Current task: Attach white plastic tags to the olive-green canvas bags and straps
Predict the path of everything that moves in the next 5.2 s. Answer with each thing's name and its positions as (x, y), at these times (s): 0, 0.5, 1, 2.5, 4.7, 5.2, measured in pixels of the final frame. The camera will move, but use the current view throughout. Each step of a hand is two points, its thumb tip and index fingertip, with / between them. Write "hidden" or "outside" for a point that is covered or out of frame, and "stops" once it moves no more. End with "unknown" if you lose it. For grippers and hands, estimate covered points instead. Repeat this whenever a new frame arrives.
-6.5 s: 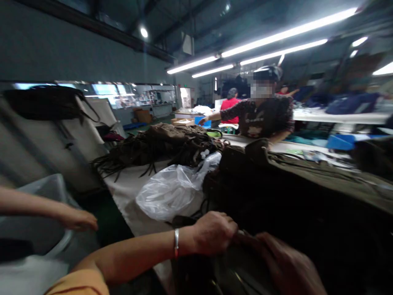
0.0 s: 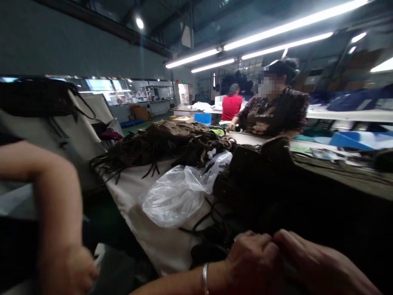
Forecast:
olive-green canvas bag: (279, 283) outside outside outside hidden hidden
left hand: (280, 265)/(274, 262) (276, 250)/(283, 264) (280, 252)/(285, 269) (276, 260)/(285, 273) unknown

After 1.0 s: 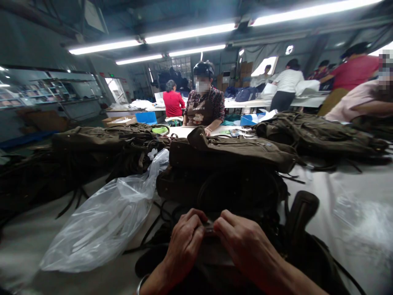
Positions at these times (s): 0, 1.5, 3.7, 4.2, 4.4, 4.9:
olive-green canvas bag: (215, 270) (204, 262) hidden hidden hidden (208, 253)
small olive strap with white tag: hidden hidden hidden (148, 163) (145, 168) (199, 203)
right hand: (221, 229)/(220, 239) (211, 235)/(205, 232) unknown

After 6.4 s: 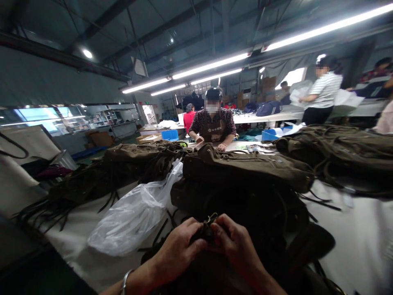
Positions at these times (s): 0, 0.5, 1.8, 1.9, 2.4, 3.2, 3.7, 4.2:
olive-green canvas bag: (209, 275) (207, 272) (219, 268) (215, 269) (217, 265) (217, 251) (216, 253) (218, 270)
small olive strap with white tag: (206, 229) (204, 227) (214, 231) (214, 229) (215, 228) (215, 230) (216, 232) (215, 237)
left hand: (204, 244)/(210, 240) (204, 225)/(206, 225) (211, 224)/(213, 229) (211, 221)/(212, 226) (212, 221)/(214, 224) (214, 222)/(215, 229) (213, 224)/(216, 231) (217, 226)/(218, 234)
right hand: (212, 225)/(213, 234) (212, 227)/(215, 238) (216, 225)/(217, 230) (216, 223)/(218, 223) (217, 222)/(218, 223) (216, 222)/(219, 227) (214, 224)/(221, 229) (216, 228)/(221, 230)

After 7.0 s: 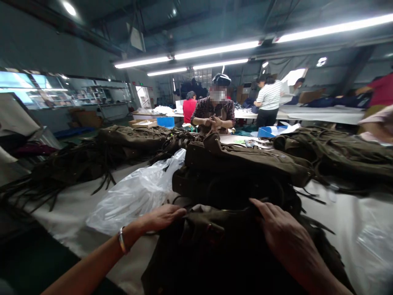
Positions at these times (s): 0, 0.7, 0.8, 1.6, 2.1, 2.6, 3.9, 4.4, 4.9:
olive-green canvas bag: (230, 254) (208, 238) (207, 237) (229, 215) (229, 221) (250, 222) (303, 241) (277, 248) (257, 255)
left hand: (186, 206)/(184, 216) (172, 189)/(179, 188) (176, 186)/(183, 185) (189, 149)/(190, 148) (205, 150)/(204, 147) (211, 151)/(209, 145) unknown
right hand: (265, 219)/(250, 204) (207, 213)/(197, 200) (205, 220)/(194, 207) (229, 170)/(220, 168) (237, 174)/(221, 172) (260, 181)/(247, 173) (295, 181)/(277, 174) (257, 251)/(254, 251) (237, 250)/(229, 253)

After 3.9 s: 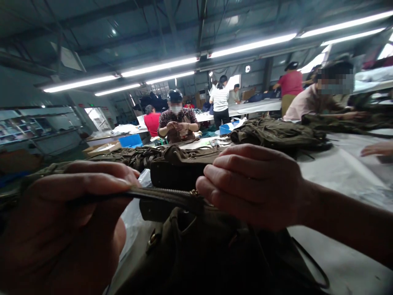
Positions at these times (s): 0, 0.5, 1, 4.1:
olive-green canvas bag: (218, 254) (228, 251) (213, 269) (224, 251)
right hand: (211, 192)/(200, 188) (214, 264)/(209, 266) (197, 273)/(193, 279) (285, 230)/(267, 225)

